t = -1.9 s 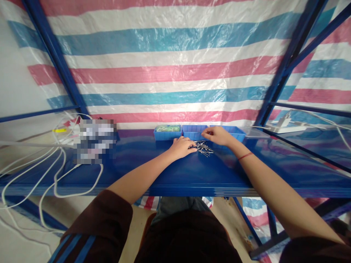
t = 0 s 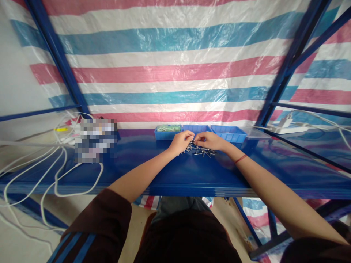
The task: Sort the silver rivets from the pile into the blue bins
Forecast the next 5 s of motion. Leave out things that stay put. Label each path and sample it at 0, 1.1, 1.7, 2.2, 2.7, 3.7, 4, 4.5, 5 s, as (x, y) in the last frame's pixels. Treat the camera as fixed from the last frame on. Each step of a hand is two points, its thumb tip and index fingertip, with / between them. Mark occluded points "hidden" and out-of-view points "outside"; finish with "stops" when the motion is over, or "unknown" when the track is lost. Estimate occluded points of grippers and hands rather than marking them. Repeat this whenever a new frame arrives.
silver rivet: (194, 139) (195, 133) (224, 123) hidden hidden hidden hidden hidden hidden
silver rivet: hidden hidden hidden (195, 141) (196, 135) (196, 134) (194, 135) (195, 134) (228, 126)
left hand: (192, 137)/(195, 136) (194, 136)/(192, 134) (196, 148)/(194, 150) (194, 140)/(195, 142) (195, 136)/(196, 139) (197, 137)/(198, 138) (197, 138)/(196, 139) (196, 136)/(193, 137) (197, 150)/(196, 147)
right hand: (196, 143)/(196, 144) (198, 132)/(198, 135) (224, 125)/(225, 125) (200, 139)/(198, 140) (197, 136)/(196, 137) (197, 133)/(197, 134) (195, 136)/(193, 136) (197, 135)/(195, 136) (229, 127)/(229, 127)

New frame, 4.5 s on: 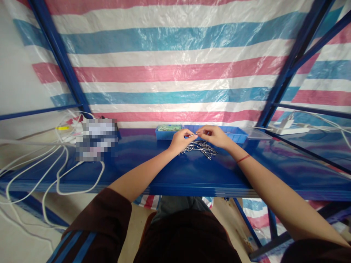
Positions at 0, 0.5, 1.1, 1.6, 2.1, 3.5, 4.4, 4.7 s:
silver rivet: (196, 134) (229, 126) hidden hidden hidden hidden hidden hidden
silver rivet: hidden hidden hidden hidden (196, 145) (196, 133) (228, 120) hidden
left hand: (197, 136)/(194, 137) (198, 150)/(197, 147) (195, 147)/(193, 149) (194, 147)/(193, 150) (196, 146)/(194, 149) (196, 131)/(196, 131) (203, 152)/(205, 144) (203, 153)/(205, 154)
right hand: (198, 135)/(196, 136) (230, 127)/(230, 127) (211, 132)/(210, 133) (206, 138)/(205, 139) (204, 140)/(203, 142) (196, 136)/(196, 136) (226, 123)/(225, 120) (221, 127)/(221, 122)

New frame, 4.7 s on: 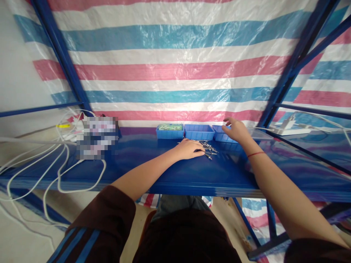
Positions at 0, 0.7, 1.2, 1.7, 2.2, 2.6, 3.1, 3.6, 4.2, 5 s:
silver rivet: hidden hidden (199, 140) (196, 135) (198, 133) (228, 125) hidden hidden hidden hidden
silver rivet: hidden hidden hidden hidden hidden hidden hidden (196, 140) (196, 132) (195, 131)
left hand: (204, 153)/(205, 153) (201, 148)/(199, 150) (198, 141)/(198, 143) (197, 137)/(199, 140) (196, 136)/(196, 132) (197, 146)/(198, 143) (197, 146)/(196, 149) (195, 140)/(195, 144) (194, 134)/(194, 135) (194, 132)/(195, 133)
right hand: (222, 127)/(222, 121) (207, 137)/(204, 139) (203, 140)/(199, 140) (198, 136)/(196, 136) (201, 133)/(200, 135) (227, 125)/(228, 125) (200, 138)/(199, 141) (197, 143)/(196, 144) (197, 134)/(198, 134) (196, 131)/(197, 130)

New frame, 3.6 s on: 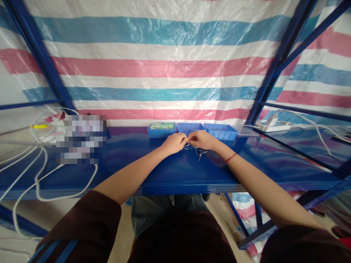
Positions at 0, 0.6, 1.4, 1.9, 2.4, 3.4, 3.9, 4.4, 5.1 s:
silver rivet: (188, 139) (188, 131) (187, 129) hidden hidden hidden hidden hidden hidden
silver rivet: hidden hidden hidden hidden (196, 143) (188, 134) (188, 133) (189, 129) (222, 124)
left hand: (187, 138)/(187, 142) (186, 132)/(186, 134) (186, 130)/(187, 131) (191, 146)/(185, 139) (191, 148)/(195, 142) (188, 136)/(190, 139) (190, 136)/(190, 139) (186, 131)/(187, 132) (178, 134)/(182, 131)
right hand: (189, 142)/(188, 143) (189, 132)/(190, 133) (187, 129)/(189, 129) (218, 123)/(216, 120) (198, 146)/(199, 145) (189, 133)/(189, 131) (189, 132)/(189, 133) (194, 131)/(192, 131) (222, 124)/(222, 124)

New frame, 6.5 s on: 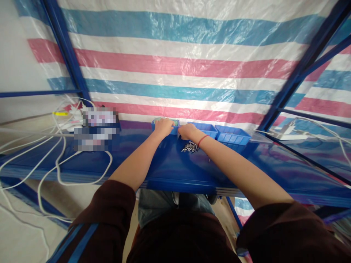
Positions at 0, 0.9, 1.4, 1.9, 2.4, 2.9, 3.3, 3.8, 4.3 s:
blue bin with green contents: (165, 126) (167, 126) (172, 127) (174, 127) stops
silver rivet: (179, 137) (182, 141) (187, 141) (194, 133) (198, 127) (197, 128) (197, 128) (237, 121) hidden
left hand: (173, 128)/(174, 126) (175, 128)/(177, 126) (180, 128)/(183, 127) (181, 129)/(184, 127) (198, 128)/(197, 128) (197, 128)/(197, 127) (192, 127)/(193, 127) (192, 143)/(189, 145) (189, 144)/(187, 147)
right hand: (182, 135)/(182, 134) (184, 142)/(183, 144) (191, 143)/(188, 145) (196, 136)/(193, 135) (196, 130)/(194, 130) (195, 132)/(194, 132) (196, 128)/(198, 128) (236, 121)/(235, 121) (224, 123)/(222, 123)

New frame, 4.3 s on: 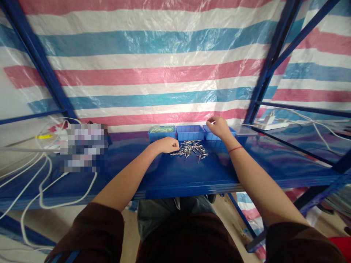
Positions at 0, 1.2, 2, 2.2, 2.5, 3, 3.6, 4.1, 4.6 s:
silver rivet: (179, 148) (184, 135) (183, 132) (194, 123) hidden hidden hidden hidden hidden
silver rivet: hidden hidden hidden hidden (179, 154) (180, 145) (182, 134) stops
left hand: (178, 149)/(177, 151) (183, 134)/(182, 134) (180, 135)/(180, 136) (181, 142)/(181, 140) (178, 157)/(178, 152) (178, 145)/(179, 148) (182, 136)/(183, 137) stops
right hand: (208, 123)/(207, 123) (183, 138)/(183, 139) (184, 132)/(183, 134) (196, 124)/(194, 125) (218, 121)/(220, 118) (197, 129)/(195, 128) (183, 136)/(182, 135) stops

